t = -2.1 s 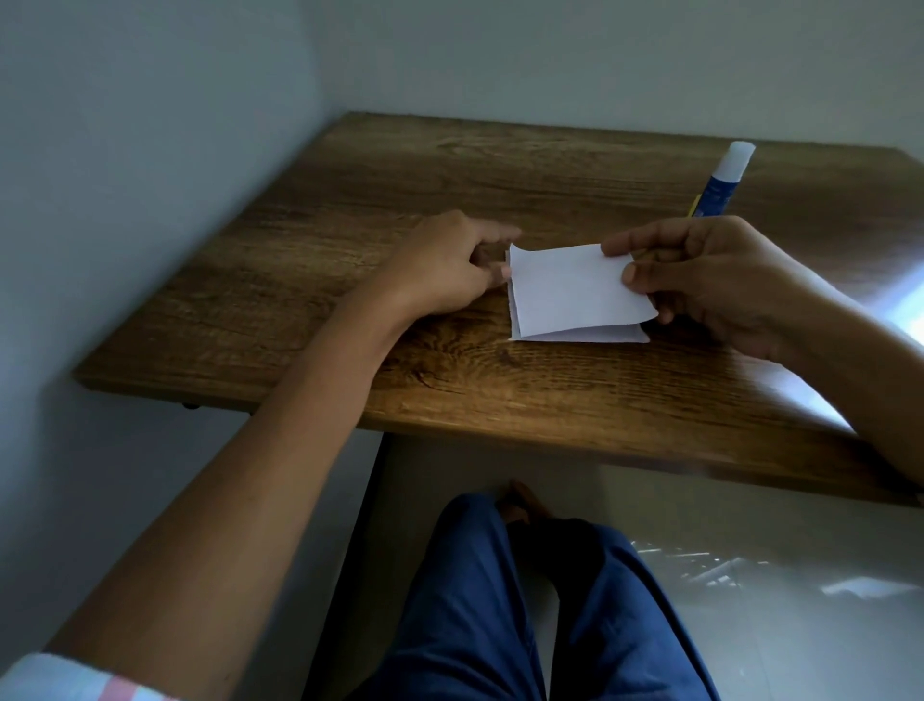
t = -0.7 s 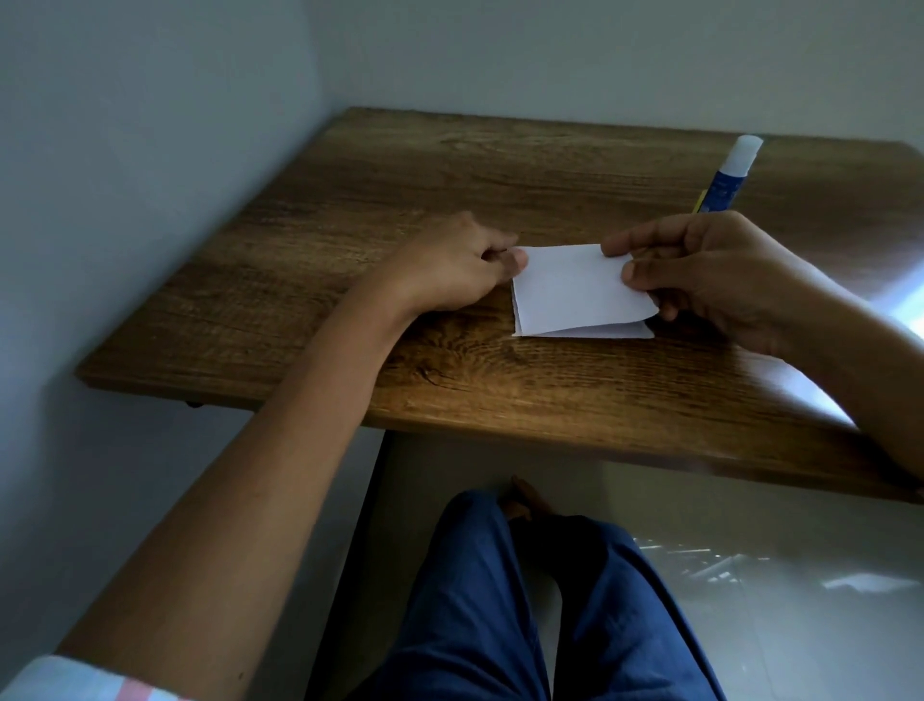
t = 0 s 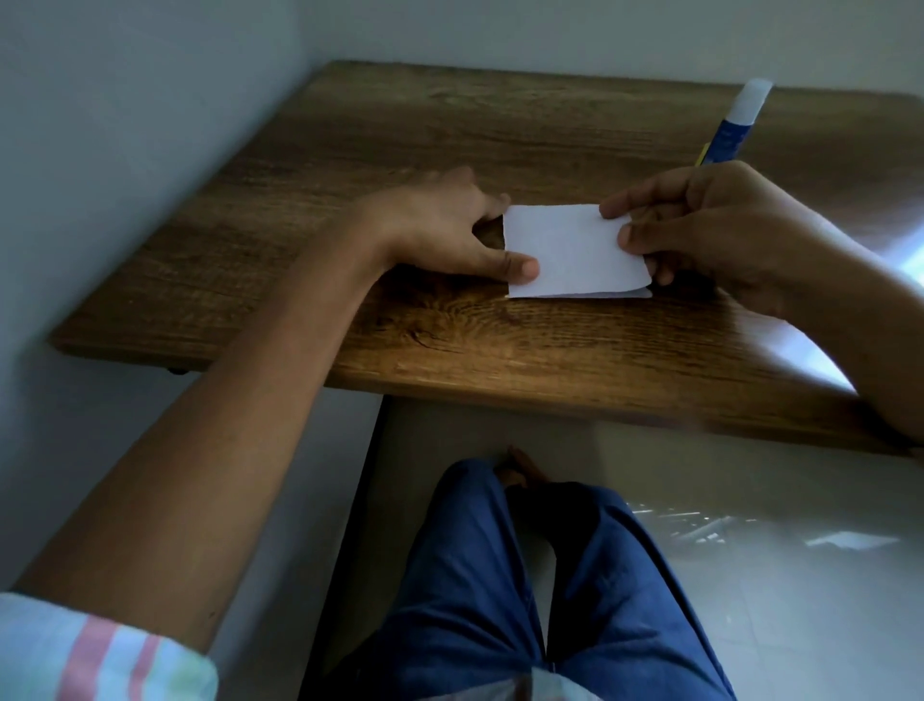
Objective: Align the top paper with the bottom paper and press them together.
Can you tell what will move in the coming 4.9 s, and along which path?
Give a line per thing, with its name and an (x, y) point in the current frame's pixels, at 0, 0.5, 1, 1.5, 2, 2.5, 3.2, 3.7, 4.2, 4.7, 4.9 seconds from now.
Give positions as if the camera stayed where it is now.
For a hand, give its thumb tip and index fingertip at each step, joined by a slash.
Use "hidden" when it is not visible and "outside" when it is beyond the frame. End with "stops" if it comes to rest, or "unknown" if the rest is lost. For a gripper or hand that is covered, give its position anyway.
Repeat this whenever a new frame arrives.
white paper sheet: (573, 252) (573, 254) (607, 225) (573, 251) (585, 252) (580, 240) (542, 197) (516, 191) (528, 203) (505, 174) (503, 189)
left hand: (537, 271)/(513, 198) (539, 294)/(512, 200) (517, 285)/(501, 226) (554, 287)/(510, 192) (558, 276)/(510, 181) (551, 140)/(526, 175) (509, 100)/(521, 129) (517, 116)/(522, 133) (558, 108)/(541, 137) (515, 71)/(520, 76) (530, 106)/(516, 123)
right hand: (615, 242)/(600, 215) (605, 217)/(603, 205) (475, 216)/(499, 184) (563, 193)/(578, 204) (514, 208)/(528, 196) (539, 147)/(554, 167) (557, 104)/(564, 132) (564, 104)/(567, 140) (541, 103)/(556, 159) (553, 115)/(549, 155) (544, 117)/(545, 157)

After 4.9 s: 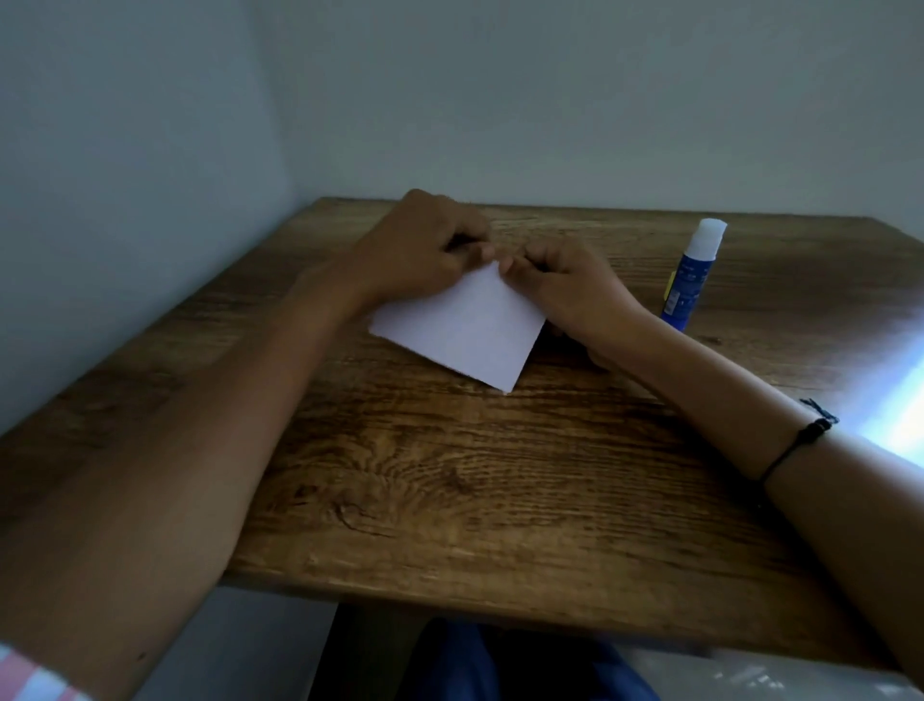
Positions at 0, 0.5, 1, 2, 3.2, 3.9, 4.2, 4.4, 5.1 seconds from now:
white paper sheet: (465, 321) (464, 334) (463, 325) (435, 332) (457, 279) (457, 282) (450, 265) (456, 288) (454, 270)
left hand: (487, 244)/(475, 258) (496, 262)/(488, 279) (509, 253)/(502, 271) (501, 251)/(493, 266) (424, 189)/(425, 202) (454, 205)/(459, 220) (415, 192)/(425, 203) (439, 218)/(453, 214) (432, 212)/(437, 212)
right hand: (502, 253)/(508, 289) (498, 256)/(501, 284) (507, 247)/(511, 281) (501, 261)/(500, 289) (517, 261)/(512, 280) (513, 262)/(513, 285) (514, 270)/(512, 280) (536, 264)/(525, 254) (503, 284)/(495, 275)

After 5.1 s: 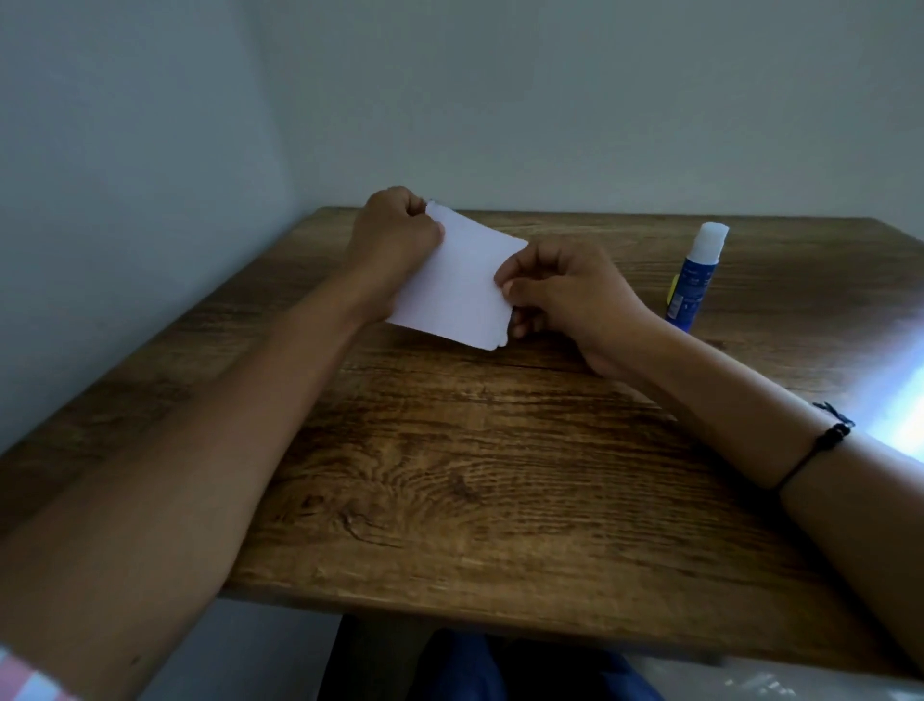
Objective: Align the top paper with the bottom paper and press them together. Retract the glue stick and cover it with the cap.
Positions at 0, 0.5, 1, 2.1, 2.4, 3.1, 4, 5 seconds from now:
white paper sheet: (456, 278) (498, 351) (517, 360) (541, 364) stops
blue glue stick: (696, 278) (696, 278) (696, 278) (680, 288) (630, 230) (608, 230) stops
left hand: (434, 220)/(439, 220) (472, 316)/(492, 280) (481, 343)/(493, 325) (714, 282)/(711, 248) (651, 216)/(639, 201) (625, 216)/(627, 203) (629, 208)/(630, 200) (631, 208)/(630, 200)
right hand: (506, 291)/(498, 282) (534, 297)/(500, 273) (531, 300)/(520, 296) (721, 278)/(700, 287) (666, 226)/(627, 276) (635, 258)/(608, 259) (643, 241)/(595, 260) (639, 244)/(595, 261)

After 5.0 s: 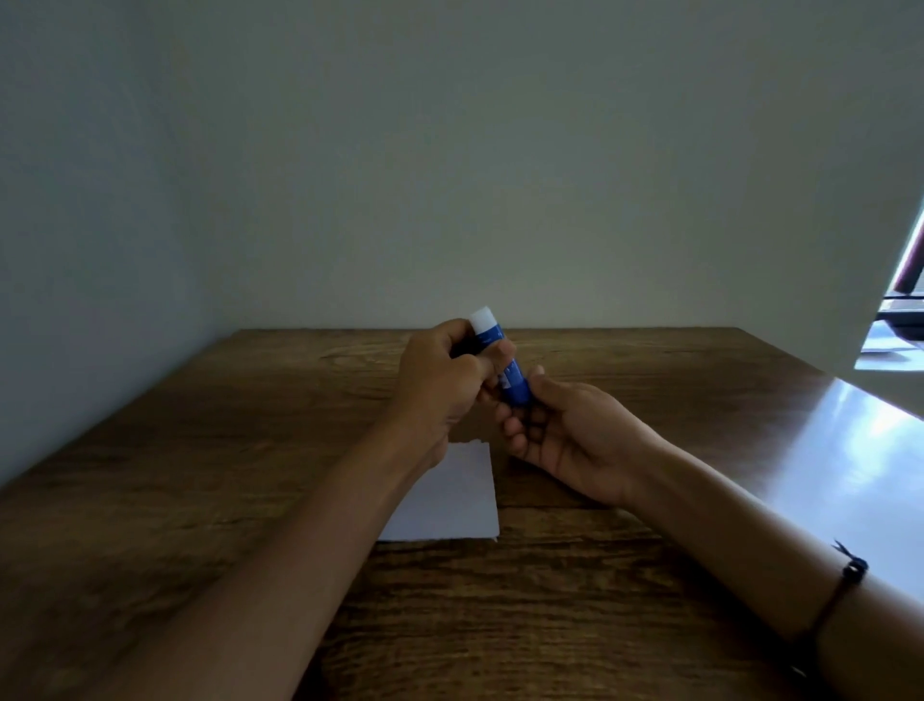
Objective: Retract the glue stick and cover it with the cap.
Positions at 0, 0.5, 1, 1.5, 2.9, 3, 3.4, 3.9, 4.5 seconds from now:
right hand: (526, 369)/(489, 386) (522, 371)/(497, 378) (525, 364)/(488, 384) (525, 371)/(499, 376) (528, 358)/(490, 377) (526, 367)/(491, 376) (521, 373)/(506, 370) (521, 366)/(496, 372) (520, 374)/(499, 377)

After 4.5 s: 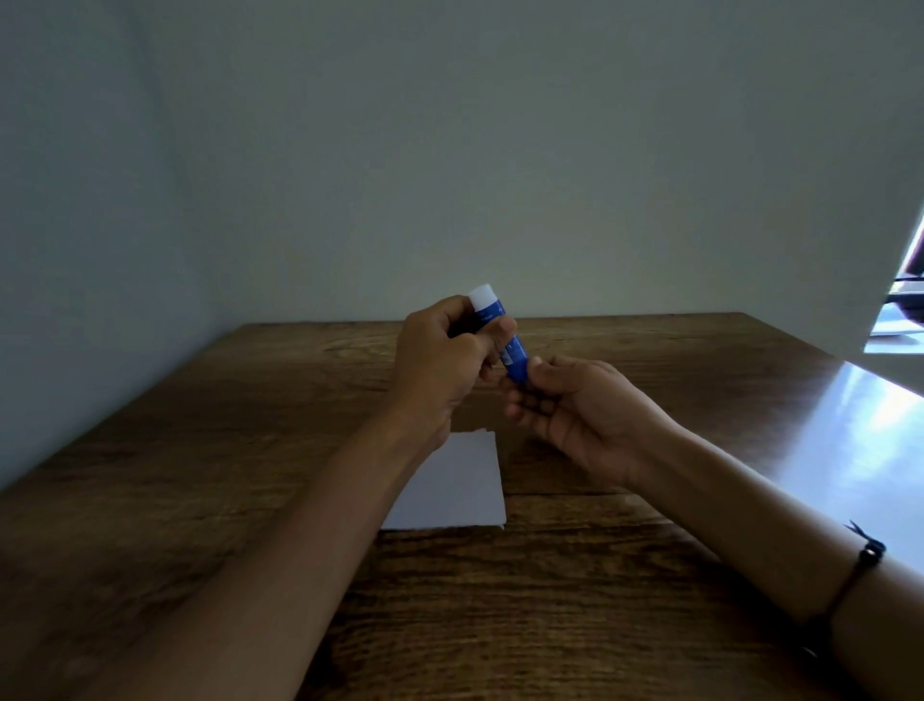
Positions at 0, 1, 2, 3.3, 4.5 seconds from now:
blue glue stick: (501, 335) (502, 335) (507, 334) (494, 329) (538, 389)
yellow glue stick cap: hidden hidden hidden (579, 397) (554, 325)
left hand: (512, 318)/(508, 310) (512, 317)/(507, 313) (517, 316)/(515, 313) (504, 308)/(501, 301) (561, 378)/(557, 360)
right hand: (524, 361)/(502, 364) (520, 356)/(488, 373) (512, 374)/(503, 369) (568, 327)/(559, 329) (566, 311)/(544, 292)

